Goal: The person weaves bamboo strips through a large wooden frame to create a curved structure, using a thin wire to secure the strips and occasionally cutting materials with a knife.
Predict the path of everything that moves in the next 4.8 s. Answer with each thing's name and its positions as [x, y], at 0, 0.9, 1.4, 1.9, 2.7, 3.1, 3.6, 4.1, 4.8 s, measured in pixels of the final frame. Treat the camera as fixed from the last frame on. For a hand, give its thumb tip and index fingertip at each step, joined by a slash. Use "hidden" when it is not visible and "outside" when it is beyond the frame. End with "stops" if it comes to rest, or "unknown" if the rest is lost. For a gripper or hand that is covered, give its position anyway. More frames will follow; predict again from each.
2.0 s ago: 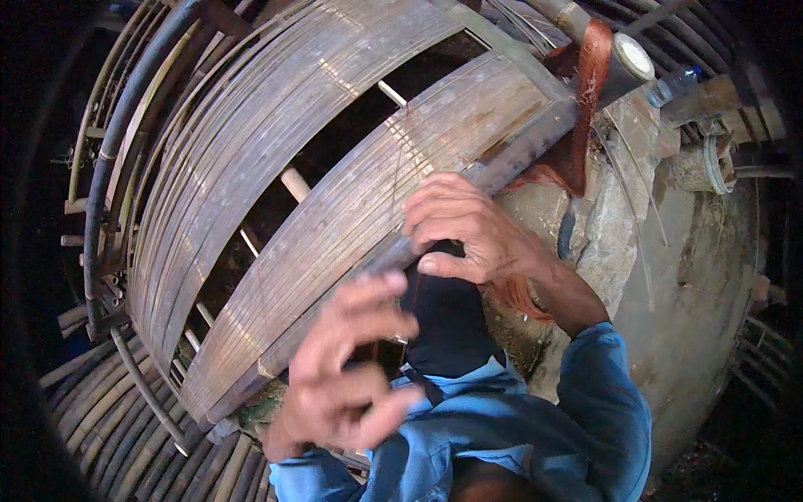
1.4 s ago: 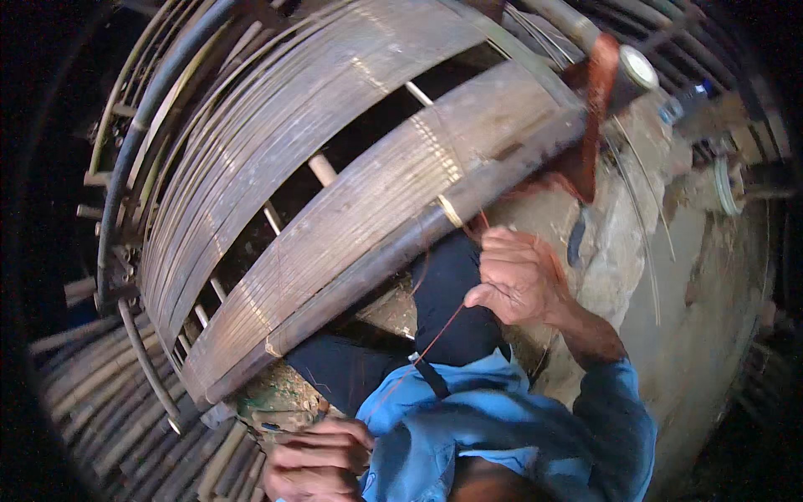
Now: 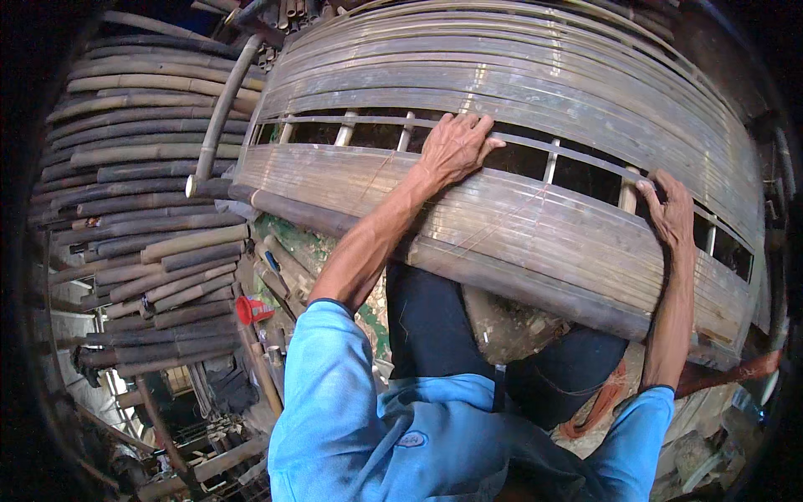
long thin bamboo strip: [517, 139] [578, 172] [583, 194] [577, 187] [541, 163] stops
thin copper-coloured wire: hidden [562, 386] [562, 386] [586, 374] [682, 265] [696, 208] [667, 260] [534, 331] [561, 377]
left hand: [502, 143]/[485, 132] [471, 150]/[465, 137] [444, 152]/[437, 148] [479, 145]/[472, 136] [648, 200]/[642, 189] [693, 223]/[686, 225] [671, 310]/[691, 294] [598, 461]/[589, 435] [428, 207]/[414, 206]
right hand: [643, 183]/[656, 180] [720, 217]/[726, 223] [726, 249]/[730, 245] [675, 306]/[679, 315] [713, 239]/[711, 223] [708, 237]/[703, 233] [682, 319]/[685, 317] [653, 365]/[663, 363] outside/[631, 483]

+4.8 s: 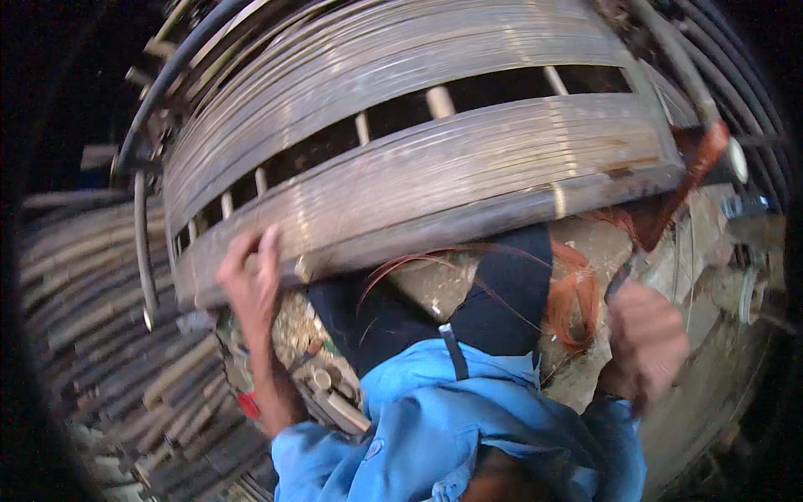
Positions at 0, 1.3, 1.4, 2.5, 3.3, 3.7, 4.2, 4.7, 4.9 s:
thin copper-coloured wire: hidden [413, 171] [410, 153] [324, 278] [375, 337] stops
thin copper-coloured wire: hidden [261, 243] [261, 243] [261, 243] [271, 255] [203, 299] [197, 299] [235, 283] [264, 220]
left hand: [270, 227]/[267, 232] [377, 130]/[371, 139] [381, 134]/[381, 143] [261, 392]/[277, 393] [289, 293]/[286, 279] [171, 348]/[173, 341] [138, 357]/[144, 361] [193, 333]/[188, 333] [251, 240]/[240, 239]
right hand: [601, 386]/[614, 351] [390, 128]/[395, 128] [389, 128]/[396, 130] [395, 132]/[416, 127] [287, 178]/[305, 164] [300, 176]/[319, 171] [272, 191]/[284, 158] [357, 353]/[352, 342] [321, 298]/[315, 285]

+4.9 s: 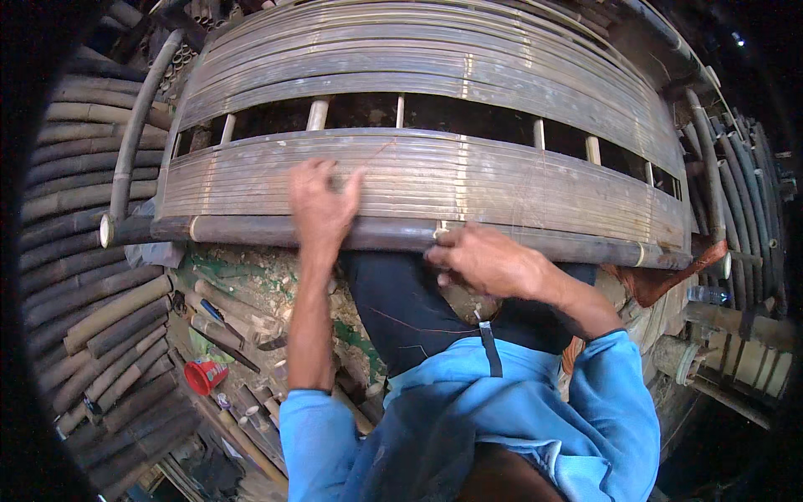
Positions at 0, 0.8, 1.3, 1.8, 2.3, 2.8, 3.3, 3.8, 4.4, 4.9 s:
thin copper-coloured wire: [370, 157] [258, 151] [398, 130] [406, 122] [280, 223] [328, 223] [315, 211] stops
thin copper-coloured wire: hidden hidden hidden hidden hidden hidden [211, 204] [120, 249] [243, 138] [223, 143]
left hand: [353, 174]/[333, 165] [127, 189]/[145, 178] [381, 122]/[380, 116] [408, 124]/[395, 84] [238, 267]/[238, 277] [216, 326]/[237, 345] [207, 243]/[191, 237] [76, 296]/[75, 285] [238, 138]/[235, 134] [191, 154]/[191, 157]
right hand: [448, 277]/[440, 260] [453, 135]/[454, 127] [403, 128]/[404, 122] [416, 111]/[412, 117] [420, 134]/[444, 152] [426, 133]/[441, 140] [422, 123]/[432, 118] [265, 126]/[267, 116] [247, 136]/[255, 137] [250, 108]/[250, 115]

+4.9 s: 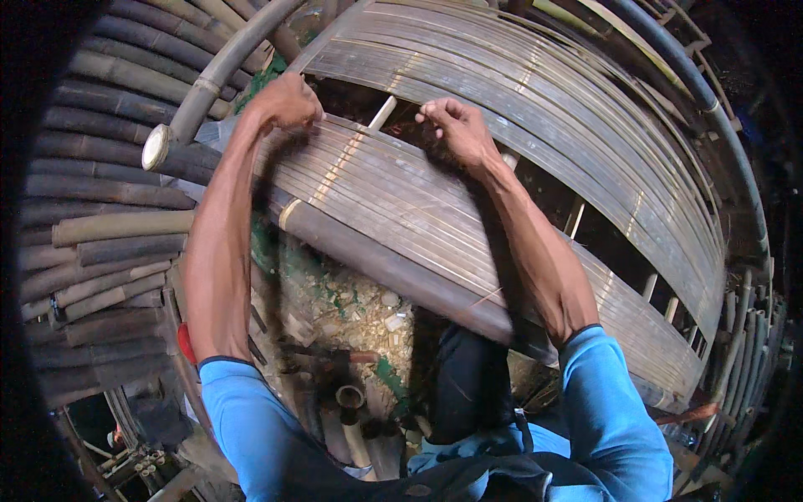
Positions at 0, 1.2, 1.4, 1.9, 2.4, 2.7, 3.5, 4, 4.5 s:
thin copper-coloured wire: [370, 125] [412, 86] [395, 117] [256, 206] [319, 180] [304, 176] [344, 295] [393, 292] [355, 285]
left hand: [320, 113]/[316, 116] [391, 112]/[404, 88] [338, 133]/[347, 130] [147, 281]/[157, 293] [288, 223]/[279, 216] [247, 204]/[264, 225] [344, 373]/[353, 371] [386, 386]/[392, 384] [338, 374]/[346, 368]
right hand: [425, 107]/[418, 114] [438, 79]/[434, 76] [442, 89]/[443, 81] [420, 147]/[444, 174] [423, 150]/[440, 171] [423, 147]/[444, 172] [398, 264]/[402, 246] [394, 372]/[396, 372] [439, 416]/[442, 408]

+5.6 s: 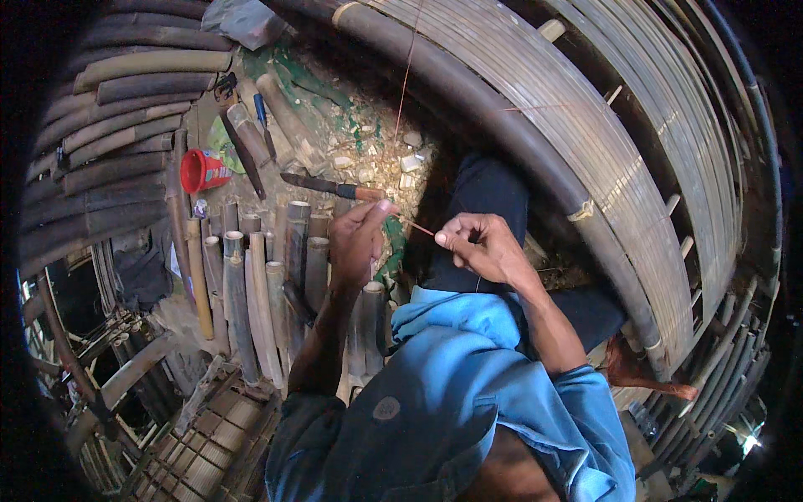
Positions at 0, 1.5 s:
thin copper-coloured wire: [400, 119] [423, 120]
left hand: [384, 204]/[397, 210] [406, 205]/[412, 215]
right hand: [440, 237]/[442, 239] [425, 197]/[419, 205]

